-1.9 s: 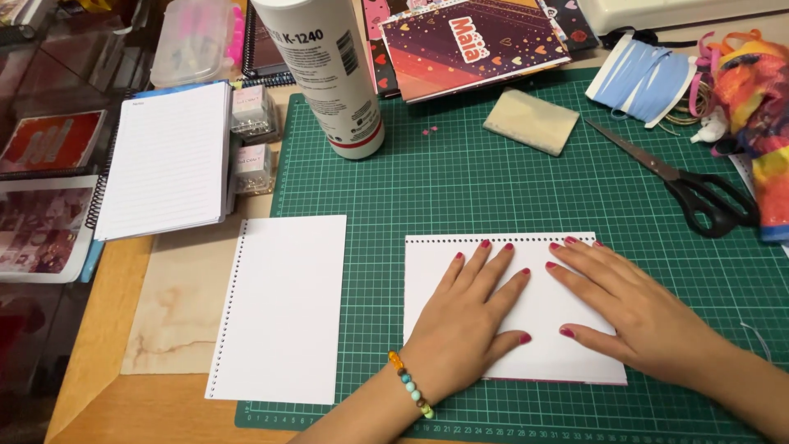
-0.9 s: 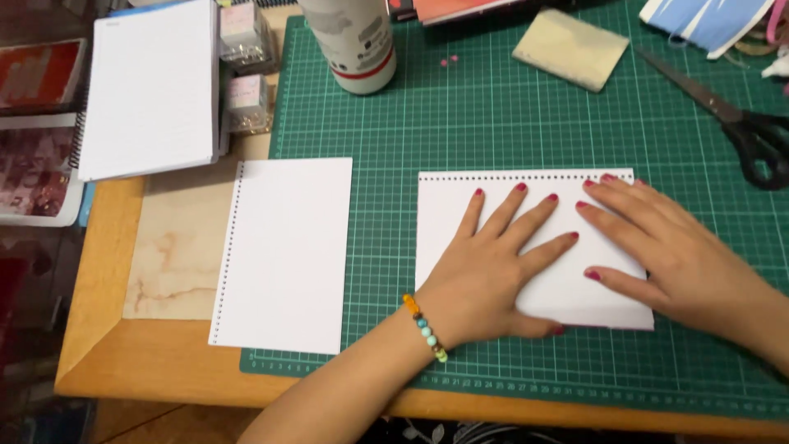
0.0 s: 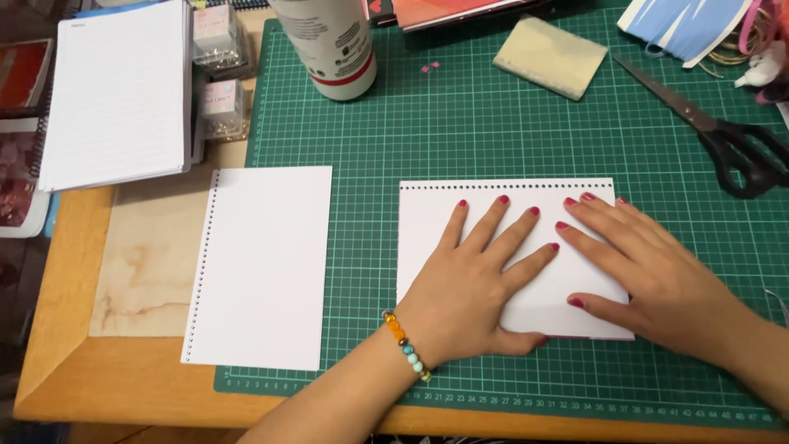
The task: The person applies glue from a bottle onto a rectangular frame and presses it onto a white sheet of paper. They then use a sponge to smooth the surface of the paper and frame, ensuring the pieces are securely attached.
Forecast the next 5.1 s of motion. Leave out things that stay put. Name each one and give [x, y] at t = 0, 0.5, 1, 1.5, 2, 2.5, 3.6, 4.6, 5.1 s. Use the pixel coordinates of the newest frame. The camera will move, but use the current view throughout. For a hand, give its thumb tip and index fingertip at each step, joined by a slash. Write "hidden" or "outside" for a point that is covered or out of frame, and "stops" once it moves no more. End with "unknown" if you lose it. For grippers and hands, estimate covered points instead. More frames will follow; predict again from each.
white hole-punched paper sheet: [512, 257] [512, 257] [512, 257] [512, 257] [522, 261] [522, 248] [528, 220] [531, 224] [525, 229]
left hand: [541, 344]/[555, 246] [538, 341]/[544, 242] [448, 271]/[417, 208] [528, 347]/[543, 274] [543, 350]/[556, 283] [427, 199]/[371, 134] [422, 165]/[439, 160] [425, 173]/[439, 165] [422, 168]/[426, 164]
right hand: [574, 302]/[559, 227] [580, 294]/[565, 223] [600, 270]/[612, 190] [582, 212]/[568, 167] [532, 180]/[523, 184] [539, 177]/[534, 186] [611, 160]/[608, 144] [622, 152]/[624, 145] [633, 174]/[611, 160]

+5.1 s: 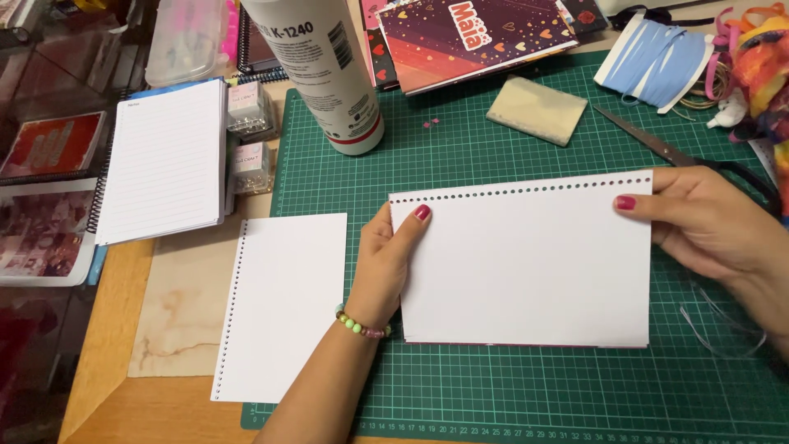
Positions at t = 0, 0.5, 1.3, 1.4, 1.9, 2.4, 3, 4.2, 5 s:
white hole-punched paper sheet: [523, 261] [525, 260] [523, 260] [523, 260] [521, 262] [524, 268] [502, 273] [497, 279] [497, 279]
flat beige rectangular sponge: [536, 111] [536, 111] [536, 111] [536, 111] [536, 111] [536, 111] [536, 111] [530, 104] [505, 216]
left hand: [424, 212]/[429, 207] [426, 212]/[431, 205] [427, 211]/[433, 204] [426, 210]/[432, 206] [427, 209]/[431, 206] [400, 204]/[385, 170] [516, 331]/[498, 271] [525, 329]/[510, 276] [516, 321]/[510, 278]
right hand: [617, 208]/[597, 196] [623, 204]/[603, 202] [620, 199]/[600, 200] [619, 200]/[597, 199] [615, 201]/[590, 200] [602, 202]/[580, 203] [582, 204]/[552, 201] [535, 130]/[539, 71] [527, 212]/[501, 212]

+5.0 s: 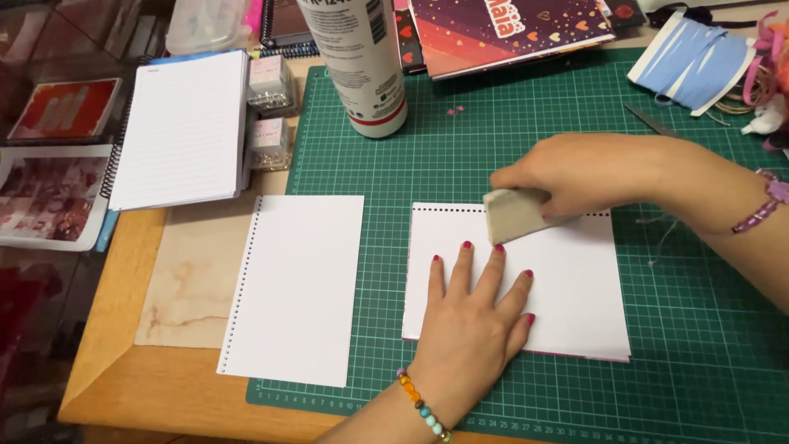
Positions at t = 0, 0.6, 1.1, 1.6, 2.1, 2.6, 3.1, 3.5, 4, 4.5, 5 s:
flat beige rectangular sponge: [530, 211] [502, 213] [488, 206] [449, 195] [450, 169] [453, 167] [455, 170] [472, 174] [438, 181] [446, 186] [481, 149]
left hand: [532, 318]/[529, 275] [531, 318]/[525, 273] [529, 316]/[522, 271] [529, 319]/[522, 272] [526, 316]/[522, 271] [502, 287]/[518, 254] stops
right hand: [552, 209]/[525, 207] [516, 236]/[498, 199] [502, 233]/[507, 192] [459, 221]/[466, 180] [448, 183]/[460, 143] [448, 182]/[465, 141] [446, 184]/[457, 138] [454, 185]/[481, 150] [422, 191]/[445, 159] [429, 197]/[451, 165] [462, 159]/[483, 116]

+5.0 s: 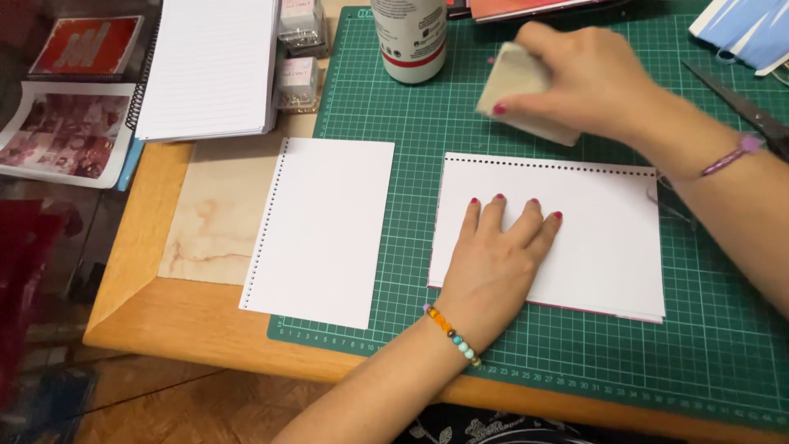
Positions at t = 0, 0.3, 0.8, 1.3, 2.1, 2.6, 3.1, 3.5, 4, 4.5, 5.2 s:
white hole-punched paper sheet: [549, 232] [549, 232] [549, 232] [549, 232] [549, 232] [547, 232] [551, 237] [552, 235] [558, 224] [549, 204] [566, 147]
flat beige rectangular sponge: [525, 94] [583, 81] [595, 79] stops
left hand: [530, 245]/[555, 212] [527, 247]/[554, 213] [532, 244]/[552, 211] [532, 245]/[552, 211] [531, 246]/[552, 212] [534, 246]/[553, 212] [534, 245]/[554, 211] [536, 239]/[549, 216] [460, 192]/[431, 121] [428, 178]/[394, 121] [431, 168]/[389, 124]
right hand: [500, 108]/[527, 61] [552, 93]/[569, 40] [550, 181]/[534, 142] [550, 193]/[524, 152] [477, 160]/[439, 126] [476, 151]/[444, 122] [491, 168]/[478, 170] [489, 157]/[482, 156] [474, 141]/[450, 111] [639, 141]/[613, 134] [668, 117]/[652, 98]

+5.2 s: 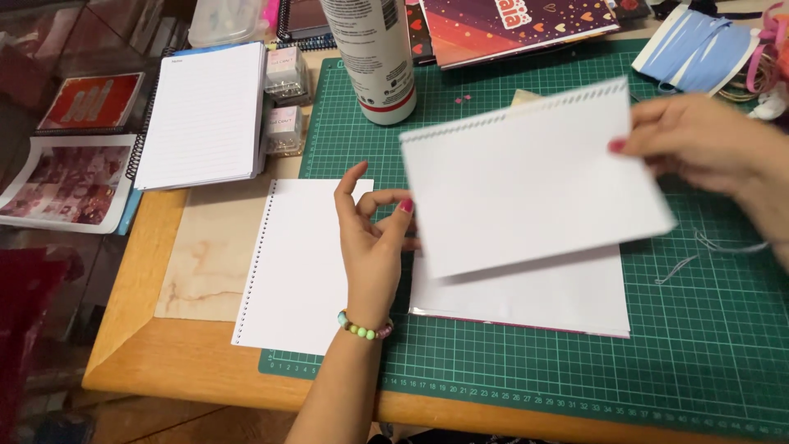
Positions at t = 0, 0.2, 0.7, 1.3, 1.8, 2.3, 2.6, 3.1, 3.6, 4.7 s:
white hole-punched paper sheet: [534, 176] [585, 47] [539, 39] [532, 49] stops
flat beige rectangular sponge: [528, 97] [528, 97] [528, 97] [528, 97] [528, 97] [536, 110] [523, 129] [441, 181] [492, 175] [517, 193]
left hand: [404, 206]/[364, 168] [411, 207]/[392, 175] [466, 242]/[472, 226] [519, 282]/[499, 232] [515, 275]/[494, 225] [533, 289]/[509, 234] [536, 297]/[510, 238] [529, 297]/[510, 242] stops
right hand: [619, 148]/[605, 131] [665, 36]/[676, 32] [627, 3]/[631, 8] [528, 236]/[502, 202] [575, 271]/[545, 214] [538, 150]/[533, 93] [522, 162]/[515, 104] [450, 199]/[464, 185] [487, 186]/[498, 170] [521, 205]/[496, 210]

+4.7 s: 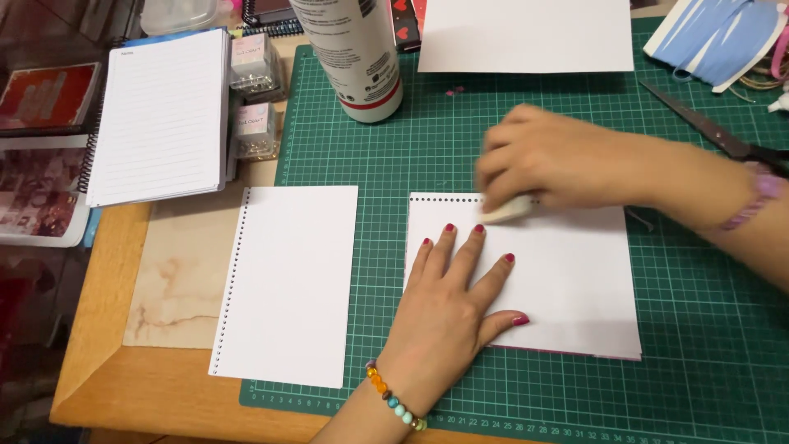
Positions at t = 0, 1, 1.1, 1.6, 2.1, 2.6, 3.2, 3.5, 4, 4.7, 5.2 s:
flat beige rectangular sponge: [510, 206] [588, 187] [635, 181] [509, 183] [406, 171] [461, 193] [624, 194] [553, 179] [632, 197] [588, 163] [528, 209]
left hand: [523, 316]/[506, 258] [523, 313]/[508, 256] [523, 313]/[508, 257] [521, 313]/[506, 255] [519, 314]/[503, 254] [518, 312]/[506, 252] [517, 311]/[504, 252] [516, 310]/[505, 253] [514, 308]/[503, 252] [512, 304]/[502, 254] [449, 224]/[466, 190]
right hand: [514, 210]/[488, 216] [595, 193]/[562, 208] [657, 179]/[606, 205] [518, 197]/[514, 186] [418, 178]/[426, 164] [471, 197]/[456, 199] [647, 192]/[603, 200] [576, 175]/[535, 186] [646, 191]/[600, 202] [567, 140]/[568, 134] [550, 217]/[517, 198]

